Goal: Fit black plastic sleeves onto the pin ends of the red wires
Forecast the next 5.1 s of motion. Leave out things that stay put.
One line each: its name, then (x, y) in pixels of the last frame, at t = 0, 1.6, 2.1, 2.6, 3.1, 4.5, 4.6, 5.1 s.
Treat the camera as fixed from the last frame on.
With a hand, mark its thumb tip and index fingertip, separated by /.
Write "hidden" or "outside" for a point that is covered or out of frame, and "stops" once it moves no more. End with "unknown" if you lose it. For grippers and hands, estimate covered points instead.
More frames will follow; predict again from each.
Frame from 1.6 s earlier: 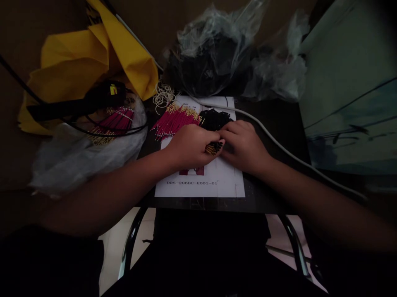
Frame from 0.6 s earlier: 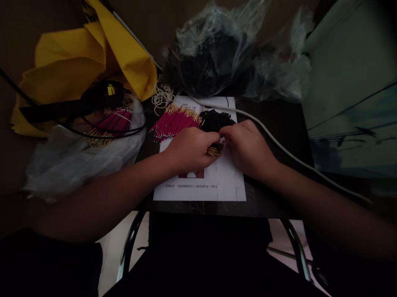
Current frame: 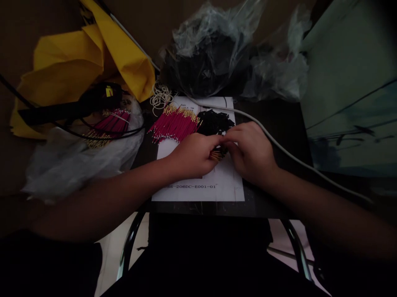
bundle of red wires with gold pins: (216, 153) (215, 157) (214, 155) (214, 155) (210, 147) (206, 139) (206, 140) (209, 147)
small black plastic sleeve: hidden hidden hidden hidden hidden hidden (225, 137) (221, 149)
left hand: (219, 154)/(224, 149) (211, 158)/(221, 152) (212, 156)/(220, 150) (210, 157)/(220, 152) (214, 149)/(220, 140) (217, 138)/(216, 134) (218, 139)/(214, 137) (220, 145)/(204, 149)

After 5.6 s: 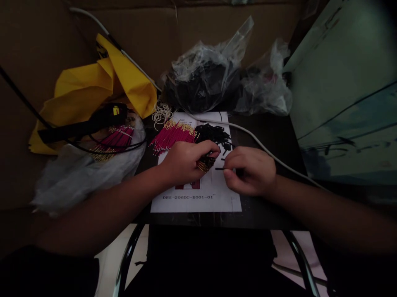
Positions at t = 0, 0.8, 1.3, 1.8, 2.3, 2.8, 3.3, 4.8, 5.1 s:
left hand: (210, 160)/(217, 155) (219, 164)/(219, 161) (213, 166)/(218, 162) (212, 167)/(218, 161) (208, 165)/(217, 161) (210, 165)/(214, 158) (210, 167)/(217, 156) (208, 164)/(215, 160) (214, 165)/(218, 167)
right hand: (224, 170)/(226, 173) (218, 175)/(220, 173) (219, 175)/(222, 174) (220, 176)/(223, 176) (219, 176)/(223, 176) (215, 177)/(220, 169) (213, 174)/(213, 149) (216, 170)/(208, 150) (219, 172)/(215, 164)

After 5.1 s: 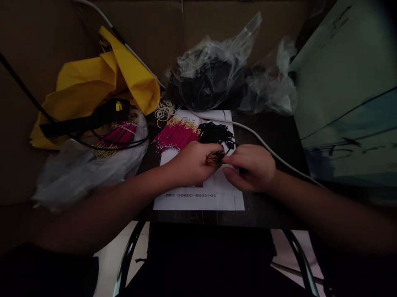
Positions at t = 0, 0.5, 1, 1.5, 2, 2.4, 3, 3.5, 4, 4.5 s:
bundle of red wires with gold pins: (214, 159) (214, 162) (212, 157) (210, 154) (213, 159) (210, 156) (210, 154) (209, 152) (210, 153) (214, 165)
left hand: (219, 163)/(223, 165) (226, 177)/(214, 177) (217, 161)/(213, 162) (214, 154)/(213, 151) (213, 160)/(215, 157) (206, 156)/(206, 148) (207, 155)/(209, 148) (209, 150)/(209, 145) (210, 150)/(212, 143) (208, 162)/(215, 156)
right hand: (223, 170)/(221, 162) (223, 169)/(220, 164) (226, 149)/(225, 138) (218, 154)/(219, 150) (218, 153)/(216, 152) (220, 151)/(215, 151) (224, 146)/(220, 147) (222, 147)/(220, 146) (225, 146)/(222, 144) (232, 161)/(232, 159)

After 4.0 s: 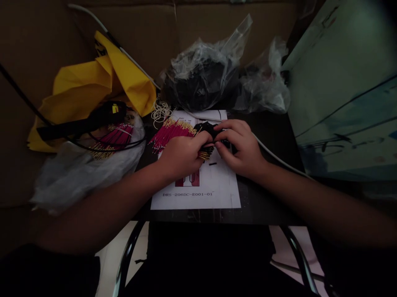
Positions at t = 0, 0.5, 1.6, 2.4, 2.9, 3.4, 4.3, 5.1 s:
bundle of red wires with gold pins: (205, 153) (210, 164) (211, 166) (210, 165) (211, 165) (211, 164) (208, 163) (208, 166)
small black plastic sleeve: hidden (221, 157) (215, 169) hidden hidden hidden hidden hidden
small black plastic sleeve: hidden hidden hidden hidden hidden hidden (220, 152) (221, 168)
left hand: (206, 150)/(208, 142) (204, 162)/(210, 156) (204, 164)/(209, 156) (205, 164)/(210, 155) (203, 164)/(209, 157) (204, 162)/(209, 156) (215, 158)/(214, 153) (212, 160)/(204, 161)
right hand: (219, 145)/(217, 143) (226, 160)/(226, 157) (216, 171)/(222, 171) (213, 169)/(220, 164) (217, 169)/(219, 164) (217, 165)/(221, 162) (224, 155)/(229, 160) (224, 171)/(227, 173)

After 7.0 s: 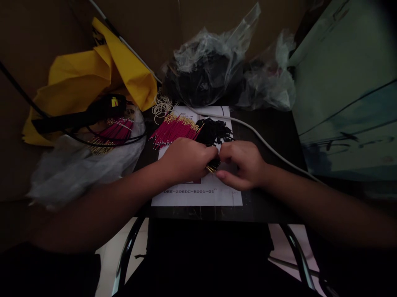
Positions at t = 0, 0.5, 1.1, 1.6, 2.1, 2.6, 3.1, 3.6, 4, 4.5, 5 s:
small black plastic sleeve: hidden hidden hidden hidden (226, 150) (231, 153) (221, 168) (221, 165) stops
left hand: (211, 166)/(208, 158) (207, 167)/(211, 159) (215, 158)/(211, 148) (215, 159)/(216, 153) (213, 161)/(216, 156) (216, 158)/(211, 154) (212, 162)/(209, 159) stops
right hand: (216, 175)/(223, 166) (216, 175)/(221, 162) (230, 152)/(227, 146) (229, 155)/(230, 156) (227, 156)/(226, 153) (234, 160)/(236, 163) (226, 172)/(231, 175) (226, 170)/(231, 175) stops

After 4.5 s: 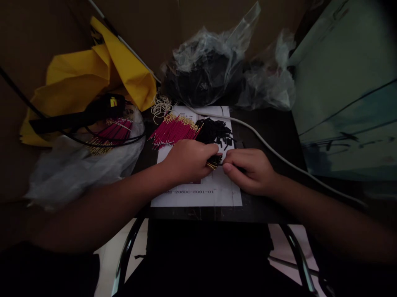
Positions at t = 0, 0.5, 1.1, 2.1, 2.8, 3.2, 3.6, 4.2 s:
bundle of red wires with gold pins: (213, 162) (213, 162) (213, 162) (213, 164) (208, 162) (206, 155) (209, 159) (210, 161)
left hand: (215, 162)/(209, 160) (214, 162)/(209, 160) (212, 162)/(209, 158) (210, 164)/(208, 159) (230, 172)/(203, 173) (233, 167)/(211, 173) (235, 173)/(214, 178) (236, 173)/(214, 177)
right hand: (225, 169)/(230, 175) (225, 169)/(229, 174) (224, 167)/(228, 171) (219, 167)/(225, 167) (226, 148)/(222, 136) (220, 149)/(214, 143) (223, 145)/(219, 144) (225, 142)/(216, 141)

